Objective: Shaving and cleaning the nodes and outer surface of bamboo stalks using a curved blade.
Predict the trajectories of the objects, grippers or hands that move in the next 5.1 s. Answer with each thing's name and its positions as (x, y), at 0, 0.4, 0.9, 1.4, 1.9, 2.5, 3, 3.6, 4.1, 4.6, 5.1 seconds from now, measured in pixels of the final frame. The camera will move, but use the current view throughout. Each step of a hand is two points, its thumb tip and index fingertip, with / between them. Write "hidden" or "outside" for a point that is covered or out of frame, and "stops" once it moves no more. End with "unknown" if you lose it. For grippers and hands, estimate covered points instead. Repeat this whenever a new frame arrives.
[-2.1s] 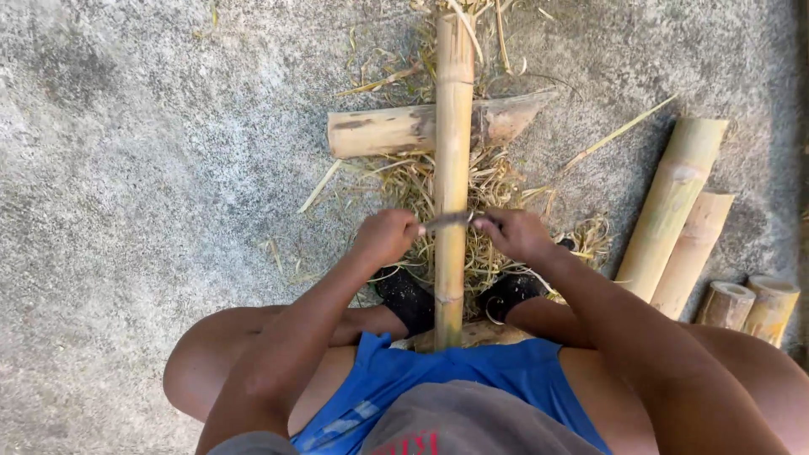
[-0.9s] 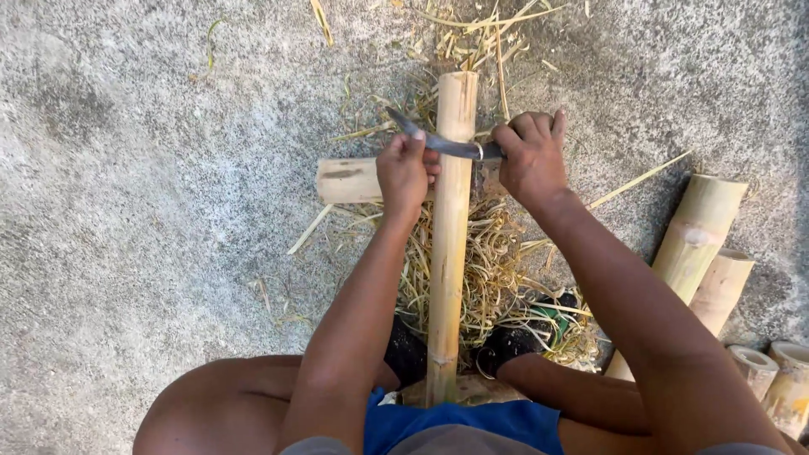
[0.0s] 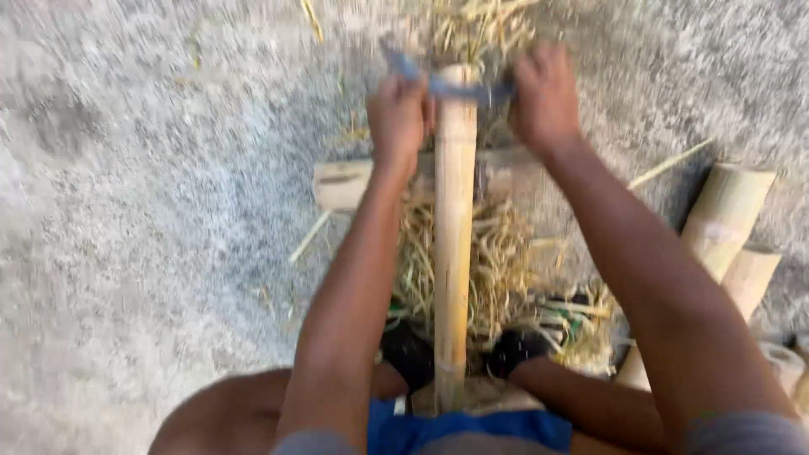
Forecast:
curved sickle blade with dark handle: (463, 92) (469, 149) (469, 153) (470, 125) (470, 75) (468, 84) (470, 152) (473, 131) (480, 97) (472, 235) (481, 138)
left hand: (424, 79)/(430, 99) (432, 136)/(443, 151) (430, 141)/(440, 152) (428, 107)/(443, 124) (423, 50)/(433, 76) (444, 81)/(444, 85) (451, 142)/(441, 142) (455, 117)/(448, 116) (460, 91)/(453, 90) (452, 235)/(443, 242) (456, 135)/(450, 136)
right hand: (519, 85)/(512, 77) (508, 132)/(512, 125) (508, 125)/(514, 121) (514, 113)/(508, 111) (524, 75)/(516, 58) (487, 99)/(502, 115) (490, 160)/(494, 177) (493, 146)/(486, 167) (501, 125)/(501, 139) (494, 240)/(503, 247) (506, 146)/(512, 158)

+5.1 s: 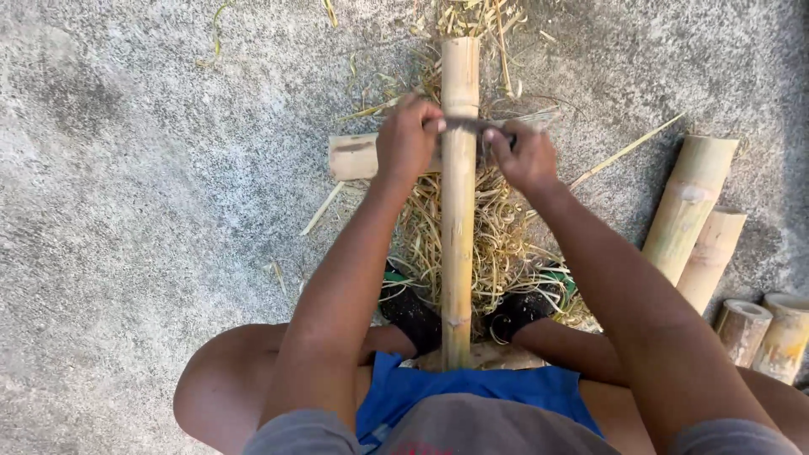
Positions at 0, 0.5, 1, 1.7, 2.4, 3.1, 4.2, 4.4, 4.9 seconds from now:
curved sickle blade with dark handle: (465, 124) (476, 203) (466, 113) (464, 102) (463, 85) (460, 43) (455, 96) (472, 55) (500, 13)
long pale shaved bamboo pole: (458, 205) (458, 205) (458, 205) (458, 205) (458, 205) (458, 205) (447, 223) stops
left hand: (442, 121)/(436, 122) (444, 200)/(443, 193) (420, 87)/(416, 90) (417, 70)/(415, 80) (413, 58)/(416, 67) (413, 20)/(419, 30) (472, 185)/(430, 174) (470, 185)/(428, 173) (466, 182)/(423, 171)
right hand: (488, 131)/(495, 144) (505, 220)/(513, 212) (510, 110)/(495, 97) (506, 87)/(504, 88) (500, 75)/(499, 73) (505, 30)/(499, 30) (500, 73)/(493, 76) (511, 38)/(506, 47) (540, 12)/(531, 12)

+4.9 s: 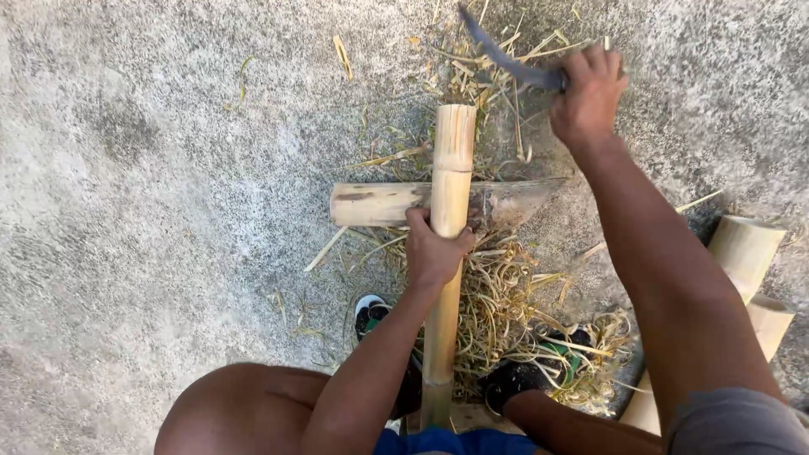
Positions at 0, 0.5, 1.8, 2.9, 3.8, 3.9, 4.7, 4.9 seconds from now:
curved sickle blade with dark handle: (525, 72) (488, 141) (589, 54) hidden (524, 195) (557, 186) (608, 311) (529, 276)
long pale shaved bamboo pole: (445, 265) (442, 271) (439, 259) (403, 220) (434, 233) (429, 244) (389, 345) (398, 375)
left hand: (470, 233)/(430, 217) (467, 232)/(429, 219) (463, 328)/(409, 302) (412, 184)/(408, 167) (387, 66)/(404, 67) (391, 77)/(419, 94) (408, 270)/(412, 266) (417, 305)/(407, 288)
right hand: (565, 75)/(555, 74) (533, 123)/(525, 127) (614, 78)/(618, 58) (586, 8)/(586, 23) (523, 264)/(537, 254) (554, 261)/(572, 256) (624, 355)/(634, 353) (550, 315)/(549, 321)

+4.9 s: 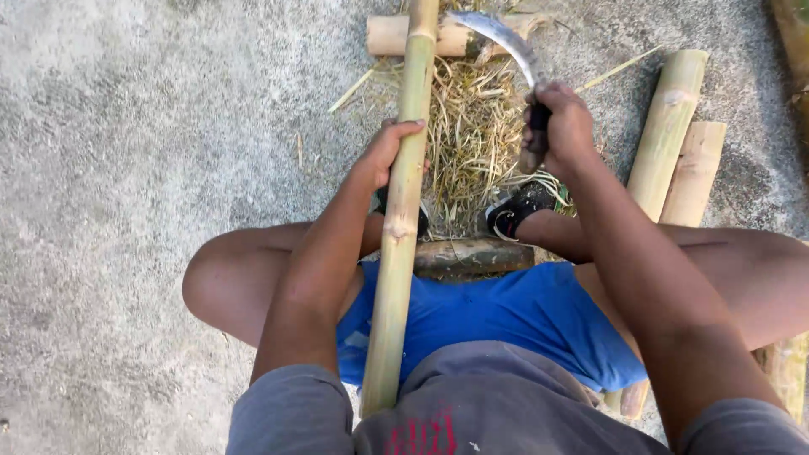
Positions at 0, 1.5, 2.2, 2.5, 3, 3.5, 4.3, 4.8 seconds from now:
curved sickle blade with dark handle: (520, 53) (462, 82) (459, 97) (472, 40) (462, 101) (470, 71) (433, 165) (473, 83)
long pale shaved bamboo pole: (406, 190) (429, 171) (429, 171) (429, 171) (429, 171) (434, 161) (427, 179) (434, 190)
left hand: (422, 123)/(411, 127) (424, 66)/(415, 66) (411, 74)/(408, 80) (434, 29)/(423, 24) (421, 93)/(408, 98) (441, 236)/(398, 214) (426, 254)/(398, 213) (391, 362)/(337, 361)
right hand: (538, 93)/(538, 99) (475, 95)/(477, 113) (474, 112)/(476, 131) (488, 57)/(488, 78) (474, 114)/(477, 132) (488, 89)/(486, 108) (456, 178)/(459, 192) (494, 105)/(495, 123)

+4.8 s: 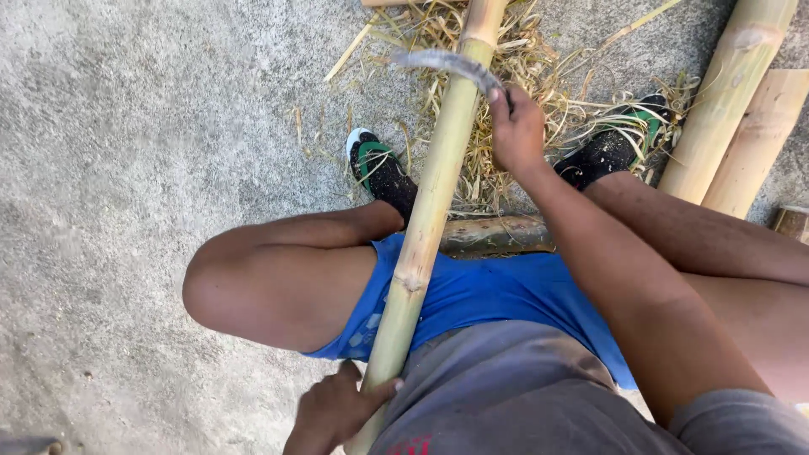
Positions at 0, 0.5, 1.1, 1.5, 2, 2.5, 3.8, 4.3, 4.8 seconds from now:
curved sickle blade with dark handle: (468, 68) (465, 87) (416, 198) outside (433, 182) outside (623, 33) outside outside
long pale shaved bamboo pole: (436, 190) (425, 177) (423, 161) (437, 171) (441, 161) (430, 150) (552, 121) outside outside
left hand: (397, 389)/(345, 385) (397, 355)/(358, 351) (413, 326)/(373, 320) (425, 337)/(418, 315) (429, 335)/(425, 304) (392, 308)/(430, 313) (585, 199)/(527, 130) (553, 196)/(546, 172) (513, 179)/(502, 170)
right hand: (493, 92)/(497, 112) (493, 114)/(497, 137) (447, 211)/(455, 223) (518, 20)/(511, 39) (471, 189)/(477, 205) (499, 2)/(496, 27) (571, 61)/(561, 67) outside outside

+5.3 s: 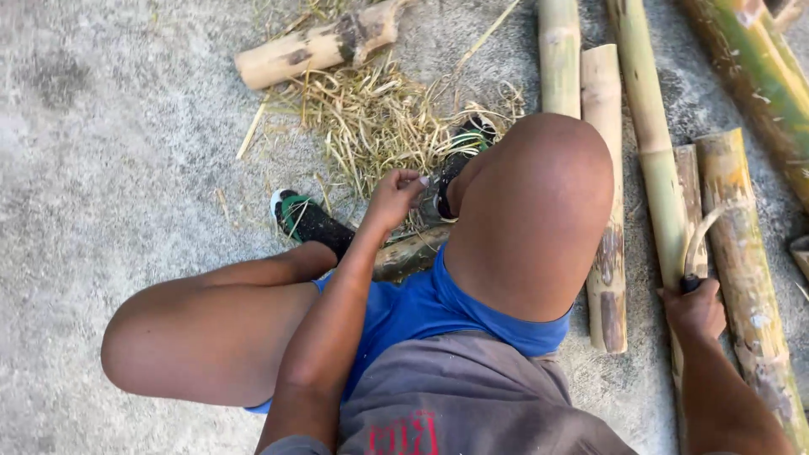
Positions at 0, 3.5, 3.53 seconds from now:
long pale shaved bamboo pole: (666, 209) (559, 8) (559, 8)
dark mottled unshaved bamboo pole: (691, 202) (358, 16) (350, 24)
left hand: (422, 179)/(417, 176) (7, 159)/(33, 164) (5, 160)/(30, 163)
right hand: (659, 289)/(701, 290) outside outside

